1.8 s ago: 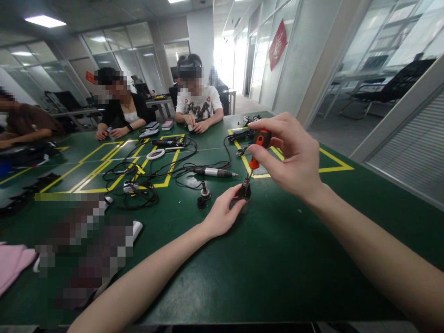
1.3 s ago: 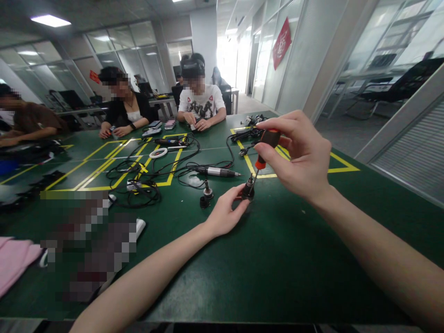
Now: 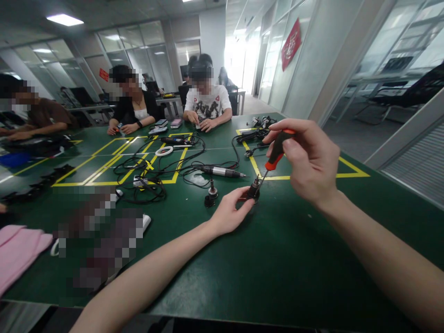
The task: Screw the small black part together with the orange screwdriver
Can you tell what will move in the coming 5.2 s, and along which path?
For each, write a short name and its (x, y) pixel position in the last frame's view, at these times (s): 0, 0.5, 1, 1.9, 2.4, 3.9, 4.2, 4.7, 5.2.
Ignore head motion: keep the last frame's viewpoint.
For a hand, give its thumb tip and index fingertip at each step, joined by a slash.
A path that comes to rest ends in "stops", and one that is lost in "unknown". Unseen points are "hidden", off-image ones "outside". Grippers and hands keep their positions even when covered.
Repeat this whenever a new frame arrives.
right hand: (279, 142)/(265, 132) (273, 144)/(265, 133) (276, 143)/(266, 131) (272, 144)/(264, 123) (265, 147)/(264, 126) (264, 150)/(267, 136) (272, 146)/(270, 121) (277, 145)/(267, 123) (263, 151)/(268, 123)

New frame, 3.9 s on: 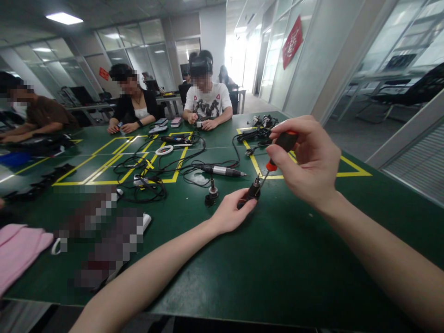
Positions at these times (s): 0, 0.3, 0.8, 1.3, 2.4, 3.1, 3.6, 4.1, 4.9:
right hand: (265, 148)/(268, 134) (274, 144)/(271, 119) (278, 144)/(269, 121) (264, 149)/(269, 121) (261, 153)/(264, 124) (267, 152)/(265, 128) (279, 143)/(268, 127) (268, 148)/(264, 121) (270, 149)/(266, 126)

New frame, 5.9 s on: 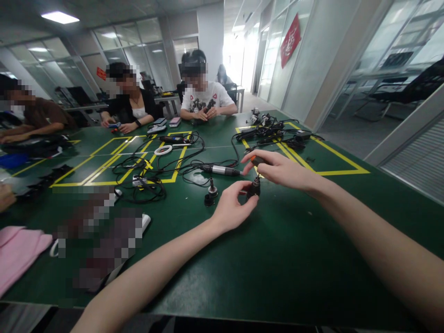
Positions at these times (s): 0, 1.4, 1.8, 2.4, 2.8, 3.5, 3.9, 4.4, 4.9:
orange and black screwdriver: (259, 162) (270, 189) (271, 190) (271, 189) (281, 177) (287, 150) (279, 155) stops
left hand: (255, 196)/(257, 186) (255, 194)/(255, 194) (247, 188)/(246, 188) (246, 213)/(246, 216) (253, 207)/(252, 193) (259, 204)/(256, 188) stops
right hand: (256, 170)/(242, 165) (251, 200)/(255, 189) (253, 199)/(252, 188) (254, 198)/(252, 184) (271, 178)/(268, 175) (280, 128)/(281, 128) (268, 138)/(269, 137) (265, 141)/(266, 136) (259, 148)/(264, 134)

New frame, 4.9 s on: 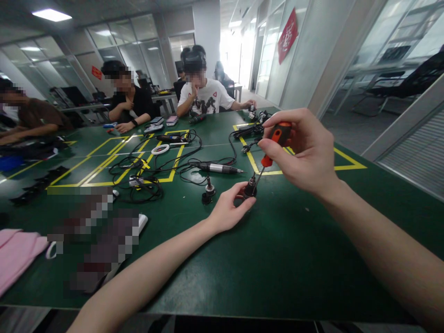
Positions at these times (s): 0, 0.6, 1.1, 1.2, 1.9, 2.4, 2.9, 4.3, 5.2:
orange and black screwdriver: (271, 153) (268, 153) (267, 152) (269, 152) (269, 153) (266, 153) (263, 150) (267, 151) (269, 150)
right hand: (254, 145)/(259, 131) (272, 131)/(263, 130) (271, 131)/(261, 122) (275, 131)/(261, 130) (263, 135)/(263, 131) (264, 136)/(259, 125) (262, 138)/(254, 124) (270, 135)/(257, 123) (272, 132)/(257, 126)

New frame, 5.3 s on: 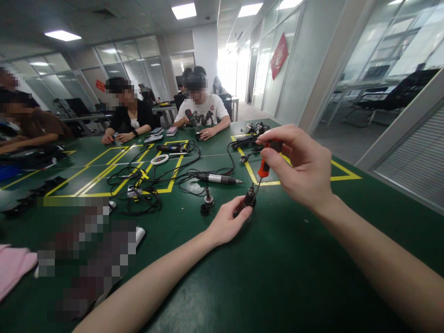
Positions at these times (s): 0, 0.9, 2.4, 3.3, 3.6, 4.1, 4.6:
right hand: (261, 150)/(253, 145) (270, 145)/(254, 141) (256, 155)/(252, 142) (254, 157)/(251, 144) (266, 148)/(253, 139) (260, 153)/(253, 144) (262, 152)/(251, 134)

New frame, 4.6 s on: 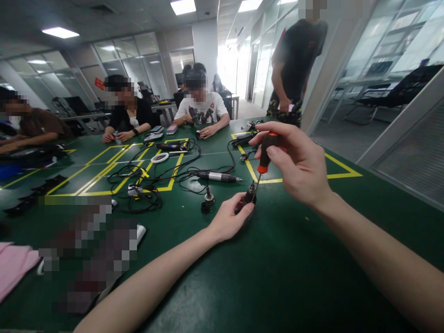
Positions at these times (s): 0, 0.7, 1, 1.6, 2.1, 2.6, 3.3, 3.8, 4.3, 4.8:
right hand: (262, 149)/(252, 131) (257, 152)/(253, 135) (265, 147)/(256, 124) (263, 149)/(252, 134) (255, 152)/(253, 138) (253, 154)/(251, 139) (266, 147)/(258, 134) (265, 147)/(259, 138) (255, 154)/(256, 139) (261, 149)/(254, 129)

